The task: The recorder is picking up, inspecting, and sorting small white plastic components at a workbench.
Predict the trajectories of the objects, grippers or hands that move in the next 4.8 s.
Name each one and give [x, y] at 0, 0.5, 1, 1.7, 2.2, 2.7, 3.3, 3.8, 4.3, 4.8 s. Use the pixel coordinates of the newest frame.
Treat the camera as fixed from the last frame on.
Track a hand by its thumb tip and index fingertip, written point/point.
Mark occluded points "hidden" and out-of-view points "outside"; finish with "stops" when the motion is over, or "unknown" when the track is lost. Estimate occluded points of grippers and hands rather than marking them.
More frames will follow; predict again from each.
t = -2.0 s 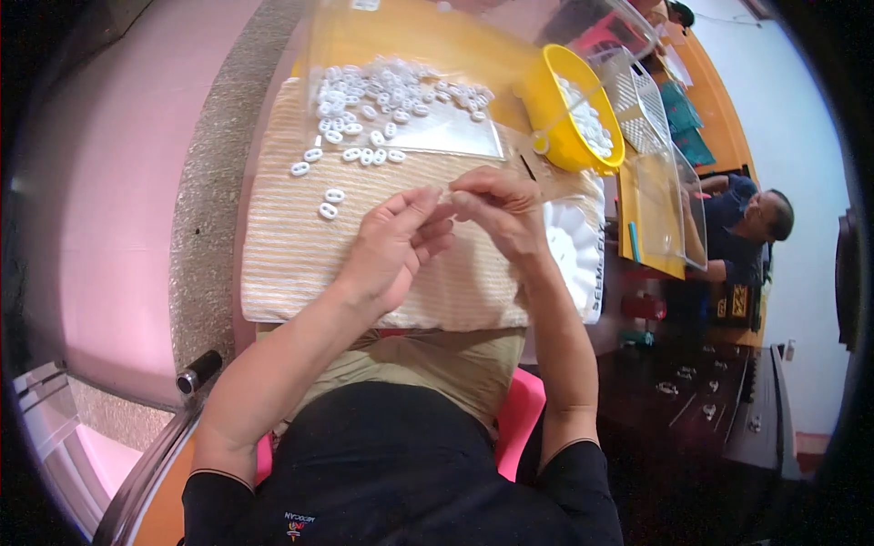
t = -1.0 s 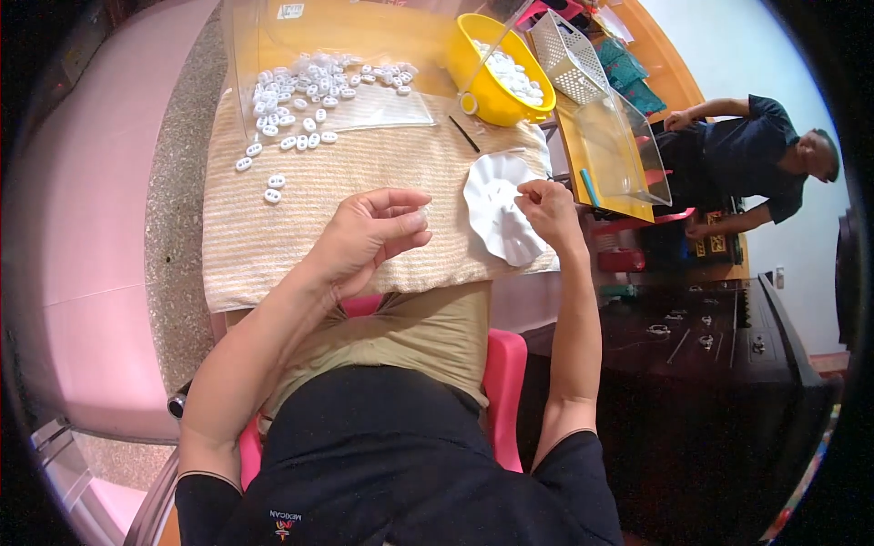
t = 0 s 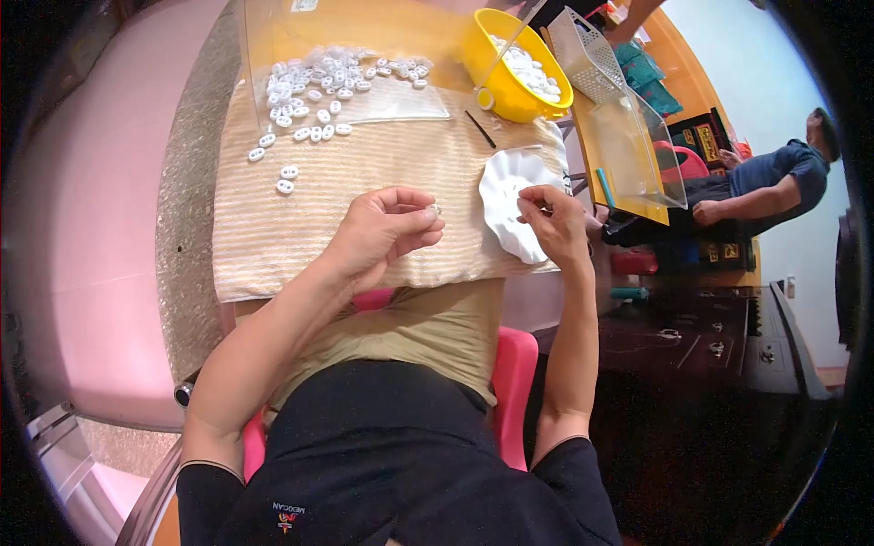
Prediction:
small translucent plastic insert: [436, 210] [432, 209] [433, 212] [433, 211] [434, 213] [433, 215] [433, 216] [433, 213] [430, 204] [401, 176]
left hand: [431, 212]/[431, 204] [425, 210]/[428, 201] [426, 215]/[429, 207] [427, 215]/[430, 207] [428, 216]/[430, 208] [429, 217]/[432, 211] [431, 221]/[434, 215] [432, 216]/[434, 209] [426, 206]/[428, 199] [397, 176]/[397, 171]
right hand: [522, 202]/[520, 197] [450, 215]/[447, 208] [447, 215]/[441, 211] [447, 216]/[441, 212] [447, 217]/[442, 214] [445, 218]/[438, 218] [445, 216]/[436, 217] [446, 210]/[437, 212] [446, 204]/[441, 205] [391, 103]/[396, 101]

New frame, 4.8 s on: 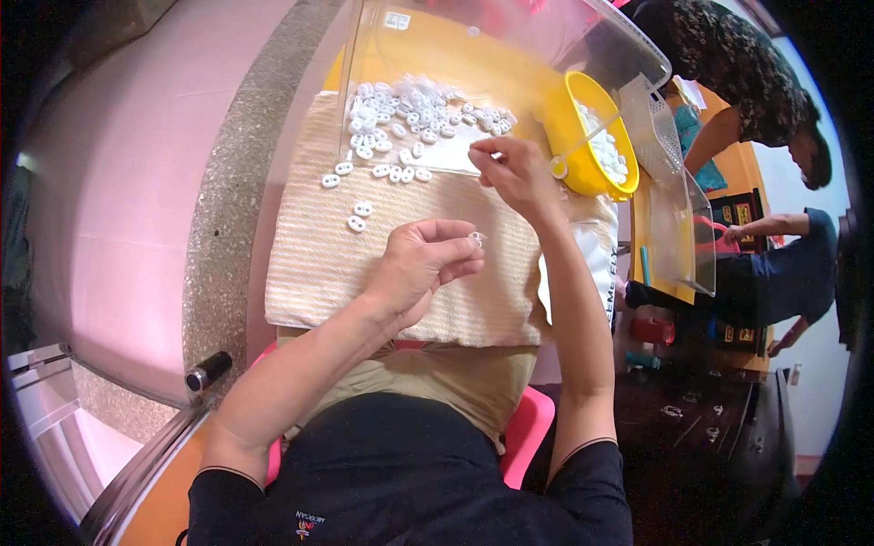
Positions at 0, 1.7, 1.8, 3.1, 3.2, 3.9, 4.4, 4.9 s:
small translucent plastic insert: [475, 240] [469, 242] [475, 246] [476, 256] [478, 257] [481, 265] [488, 265] hidden
white oval two-hole plastic housing: hidden [489, 248] [492, 250] [485, 259] [486, 260] [487, 267] [492, 265] [496, 269]
left hand: [473, 240]/[472, 233] [465, 243]/[468, 235] [469, 248]/[471, 240] [473, 259]/[475, 252] [475, 259]/[477, 252] [478, 268]/[479, 261] [481, 262]/[479, 259] [487, 265]/[483, 267]
right hand: [474, 155]/[477, 152] [487, 259]/[487, 236] [488, 261]/[488, 238] [484, 272]/[483, 248] [485, 273]/[484, 249] [485, 281]/[483, 258] [489, 281]/[487, 257] [493, 287]/[489, 261]

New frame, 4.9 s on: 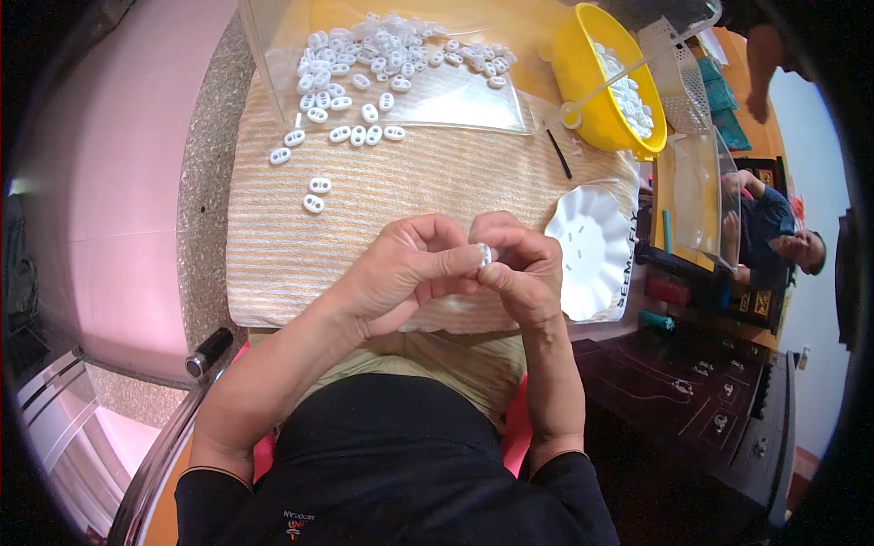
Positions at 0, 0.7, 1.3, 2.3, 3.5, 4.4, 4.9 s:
white oval two-hole plastic housing: [485, 254] [526, 231] hidden hidden hidden hidden hidden
small translucent plastic insert: hidden hidden hidden hidden [438, 195] [472, 234] [477, 238]
left hand: [472, 250]/[468, 251] [479, 252]/[473, 255] [470, 240]/[461, 241] [474, 238]/[462, 241] [422, 188]/[429, 188] [465, 230]/[460, 226] [468, 239]/[471, 229]
right hand: [481, 277]/[478, 241] [534, 231]/[536, 219] [523, 118]/[526, 101] [432, 75]/[430, 73] [443, 195]/[434, 180] [589, 225]/[586, 217] [562, 238]/[560, 229]

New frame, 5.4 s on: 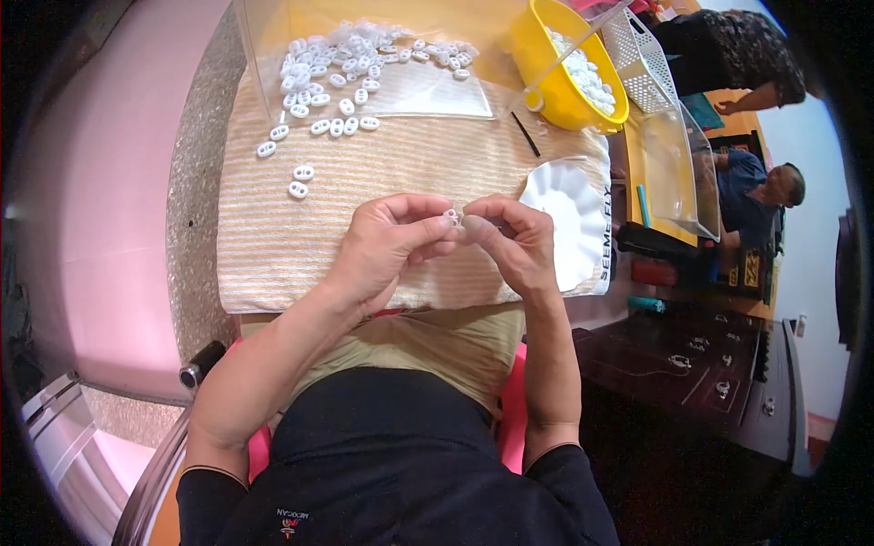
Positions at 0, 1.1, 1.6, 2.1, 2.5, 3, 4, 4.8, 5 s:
small translucent plastic insert: [452, 217] [454, 226] [457, 224] [457, 224] [458, 226] [459, 226] [459, 224] [453, 215] [442, 201]
left hand: [444, 218]/[447, 209] [451, 231]/[454, 221] [454, 231]/[456, 221] [453, 228]/[454, 219] [454, 229]/[454, 220] [455, 228]/[458, 221] [456, 231]/[459, 222] [448, 219]/[450, 211] [438, 206]/[439, 197]
right hand: [469, 222]/[465, 214] [465, 227]/[458, 229] [471, 224]/[463, 223] [475, 226]/[468, 223] [473, 227]/[466, 224] [473, 225]/[464, 228] [472, 217]/[462, 226] [496, 203]/[484, 207] [489, 163]/[483, 161]

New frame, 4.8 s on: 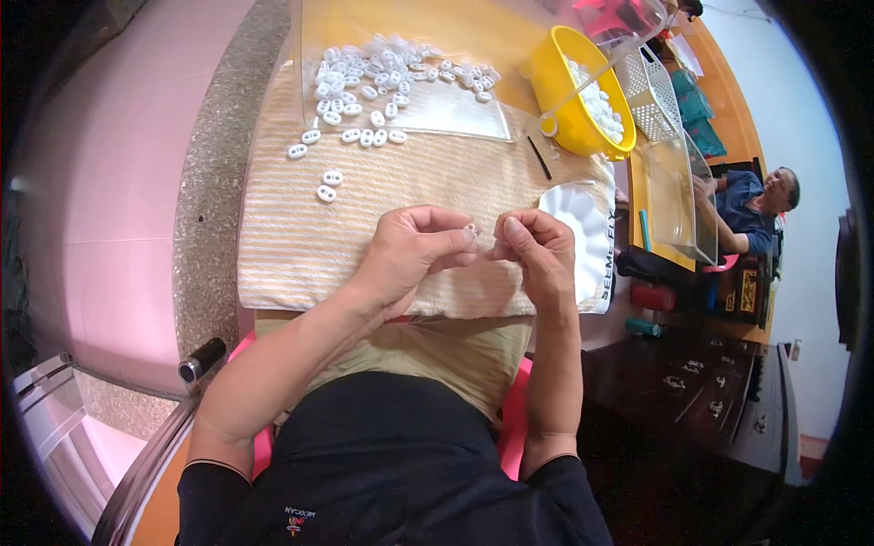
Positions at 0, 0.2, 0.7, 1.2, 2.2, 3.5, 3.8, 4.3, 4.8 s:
small translucent plastic insert: [471, 229] [462, 215] [446, 197] [445, 198] hidden [446, 198] stops
white oval two-hole plastic housing: hidden hidden hidden hidden hidden hidden hidden [427, 82] [471, 133]
left hand: [467, 233]/[468, 225] [458, 220]/[459, 212] [441, 201]/[442, 193] [443, 202]/[442, 195] unknown
right hand: [511, 220]/[499, 223] [507, 183]/[501, 181] [460, 91]/[458, 78] [454, 102]/[457, 93] [470, 107]/[461, 94] [433, 84]/[427, 77] [427, 86]/[427, 77] [431, 85]/[434, 77] [470, 135]/[465, 123]

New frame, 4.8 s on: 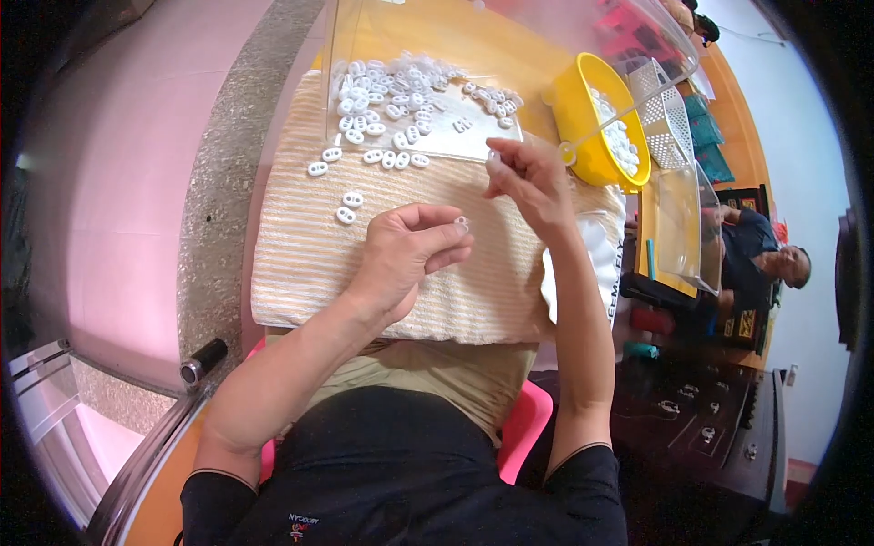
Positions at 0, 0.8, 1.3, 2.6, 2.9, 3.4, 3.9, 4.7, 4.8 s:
small translucent plastic insert: [462, 224] [469, 238] [467, 243] [467, 248] [469, 249] [471, 251] [473, 252] [482, 257] [485, 258]
white oval two-hole plastic housing: [493, 161] [497, 235] [495, 239] [484, 251] [485, 251] [481, 253] [482, 255] [488, 257] [490, 259]
left hand: [457, 227]/[459, 219] [467, 242]/[467, 234] [463, 246]/[465, 237] [467, 252]/[466, 242] unknown
right hand: [492, 164]/[487, 149] [495, 247]/[496, 221] [494, 248]/[489, 231] [485, 262]/[483, 239] [487, 262]/[485, 240] [484, 264]/[481, 242] [484, 266]/[480, 242] [488, 271]/[484, 245] [490, 272]/[487, 246]

